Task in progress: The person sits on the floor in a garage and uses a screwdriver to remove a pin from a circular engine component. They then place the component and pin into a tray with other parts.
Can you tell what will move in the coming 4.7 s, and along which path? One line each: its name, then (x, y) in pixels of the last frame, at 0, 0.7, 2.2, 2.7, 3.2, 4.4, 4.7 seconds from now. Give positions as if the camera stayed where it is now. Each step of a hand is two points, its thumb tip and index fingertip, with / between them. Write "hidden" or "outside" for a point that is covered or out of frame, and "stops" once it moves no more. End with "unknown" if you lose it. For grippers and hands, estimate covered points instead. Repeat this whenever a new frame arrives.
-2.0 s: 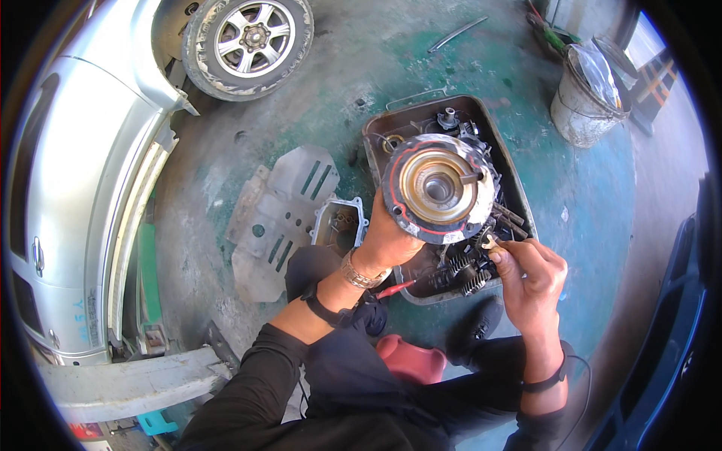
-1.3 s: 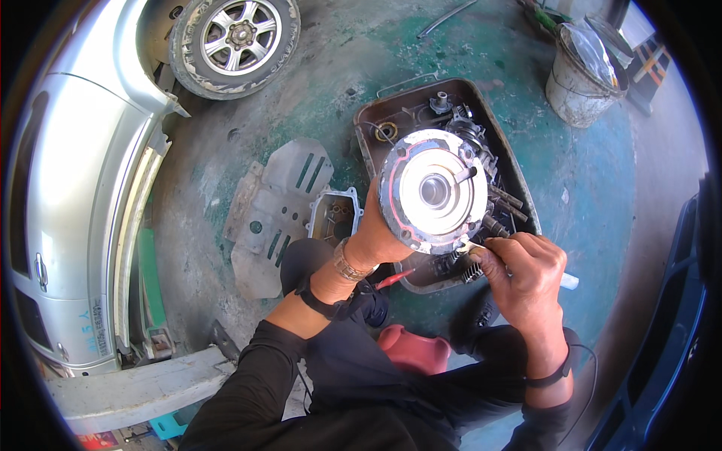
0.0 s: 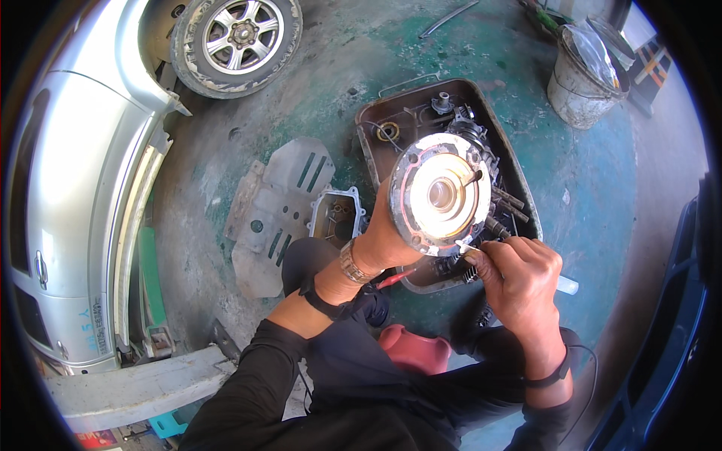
utility knife with blue handle: (469, 249) (467, 249) (467, 241) (465, 244) (467, 240) stops
left hand: (460, 230)/(454, 172) (461, 230)/(449, 163) (467, 219)/(452, 159) (460, 218)/(452, 163) (467, 223)/(445, 158) (465, 216)/(448, 166) (463, 215)/(444, 159)
right hand: (470, 255)/(488, 253) (466, 256)/(478, 256) (466, 248)/(483, 258) (463, 249)/(480, 262) (468, 246)/(488, 255) (465, 241)/(487, 259) (464, 237)/(475, 260)

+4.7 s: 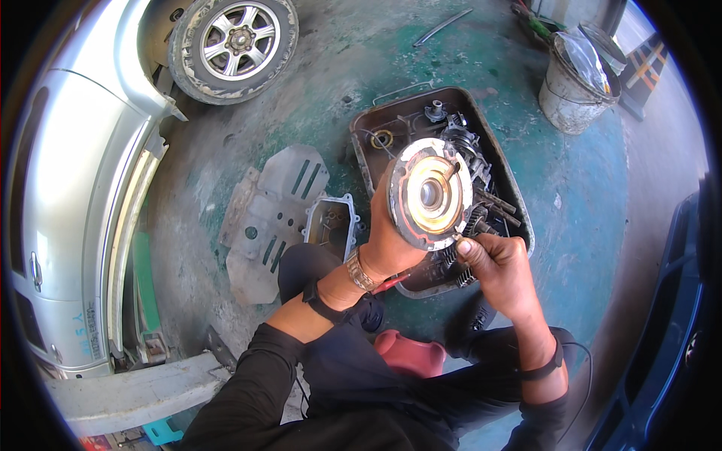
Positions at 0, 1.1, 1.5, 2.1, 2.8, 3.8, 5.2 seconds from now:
round metal flanged housing: (430, 195) (448, 204) (438, 199) (439, 194) (458, 217) (436, 194) (426, 183)
utility knife with blue handle: (459, 238) (499, 248) (558, 225) (541, 233) (520, 243) (498, 228) (476, 231)
left hand: (456, 218)/(438, 165) (465, 230)/(456, 175) (460, 232)/(447, 168) (447, 234)/(439, 172) (465, 247)/(464, 182) (458, 228)/(433, 162) (452, 203)/(423, 156)
right hand: (457, 240)/(468, 263) (473, 246)/(470, 238) (526, 214)/(529, 215) (526, 208)/(521, 206) (489, 233)/(495, 221) (491, 231)/(499, 246) (485, 242)/(485, 234)

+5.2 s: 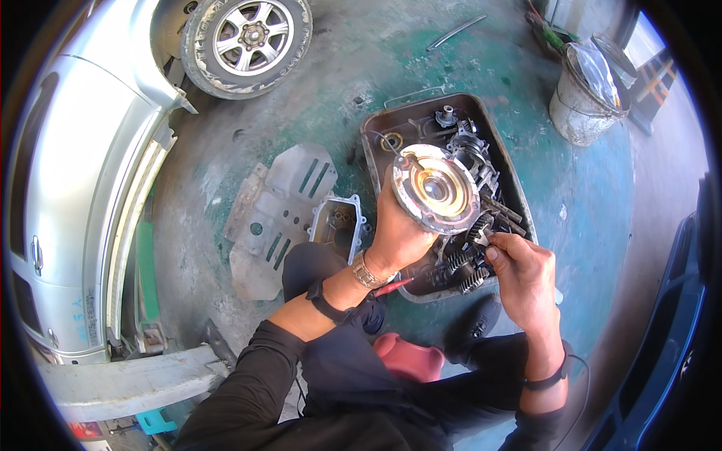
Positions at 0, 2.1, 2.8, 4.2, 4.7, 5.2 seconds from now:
round metal flanged housing: (435, 188) (453, 226) (455, 244) (450, 254) stops
utility knife with blue handle: (483, 239) (490, 245) (476, 266) (461, 280) (459, 283) (453, 292)
left hand: (460, 210)/(434, 161) (468, 259)/(466, 187) (456, 271)/(476, 213) (440, 288)/(468, 227) stops
right hand: (491, 251)/(491, 242) (501, 253)/(504, 250) (484, 273)/(492, 265) (471, 286)/(478, 276) (469, 289)/(475, 279) (461, 295)/(465, 288)

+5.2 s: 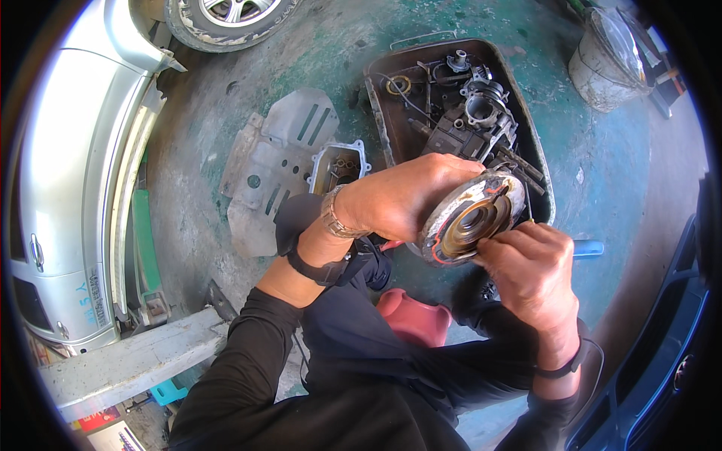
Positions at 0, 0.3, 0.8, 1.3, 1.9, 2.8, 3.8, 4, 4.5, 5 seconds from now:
round metal flanged housing: (472, 218) (472, 212) (478, 216) (478, 216) (478, 219) (478, 207) (475, 177) (476, 178) (476, 179) (477, 173)
utility knife with blue handle: (474, 257) (482, 246) (471, 243) (471, 243) (474, 246) (484, 238) (498, 230) (496, 230) (493, 227) (493, 224)
left hand: (456, 254)/(493, 184) (459, 257)/(499, 183) (473, 255)/(502, 204) (470, 259)/(501, 208) (465, 262)/(509, 197) (473, 251)/(505, 190) (471, 231)/(481, 140) (473, 234)/(482, 136) (476, 229)/(480, 130) (477, 222)/(483, 135)
right hand: (482, 260)/(488, 253) (489, 253)/(498, 240) (480, 252)/(489, 240) (480, 252)/(489, 240) (490, 253)/(490, 240) (492, 243)/(499, 233) (504, 238)/(515, 228) (501, 239)/(513, 228) (500, 236)/(509, 225) (500, 231)/(510, 223)

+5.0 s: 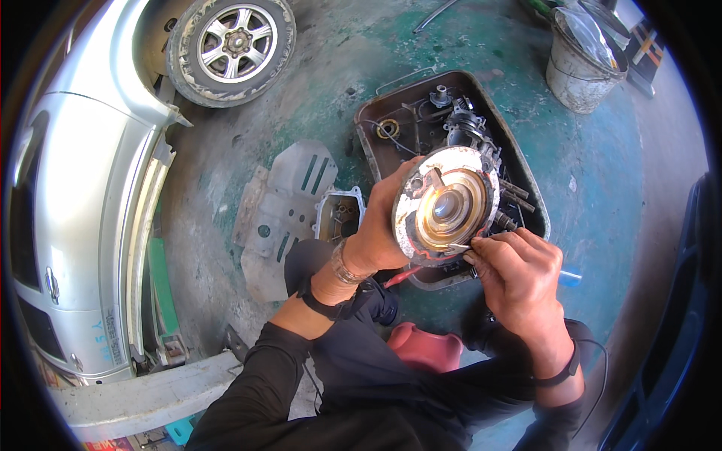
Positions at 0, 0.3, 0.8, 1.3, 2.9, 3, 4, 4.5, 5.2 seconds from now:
round metal flanged housing: (446, 205) (446, 198) (453, 203) (454, 204) (415, 192) (414, 190) (432, 194) (448, 216) (459, 254)
utility knife with blue handle: (466, 248) (500, 249) (492, 262) (494, 267) (488, 253) (488, 253) (482, 236) (509, 218) (483, 235)
left hand: (453, 249)/(445, 171) (459, 230)/(451, 171) (461, 221)/(455, 168) (464, 233)/(455, 172) (415, 236)/(417, 184) (416, 235)/(416, 183) (453, 228)/(435, 157) (448, 262)/(451, 181) (451, 289)/(478, 222)
right hand: (474, 254)/(480, 245) (463, 255)/(481, 240) (463, 254)/(473, 245) (468, 257)/(472, 248) (462, 261)/(476, 236) (461, 263)/(475, 235) (488, 241)/(486, 231) (514, 224)/(522, 221) (488, 243)/(497, 236)

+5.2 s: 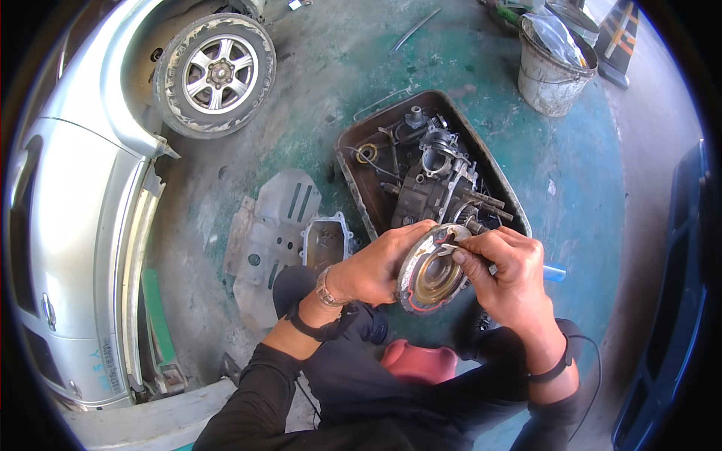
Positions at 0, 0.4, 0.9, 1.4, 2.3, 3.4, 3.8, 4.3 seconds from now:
round metal flanged housing: (434, 268) (434, 272) (431, 276) (430, 279) (430, 283) (429, 274) stops
utility knife with blue handle: (453, 248) (450, 251) (447, 254) (443, 262) (441, 267) (455, 252) (462, 275) (464, 288)
left hand: (430, 301)/(450, 236) (432, 300)/(455, 244) (430, 308)/(456, 251) (421, 306)/(448, 247) (420, 314)/(449, 246) (426, 303)/(452, 251) (429, 287)/(441, 246) (426, 296)/(449, 252)
right hand: (459, 255)/(467, 247) (454, 258)/(463, 249) (454, 262)/(464, 257) (453, 268)/(463, 264) (455, 272)/(461, 269) (452, 264)/(467, 249) (447, 272)/(447, 256) (443, 276)/(448, 268)

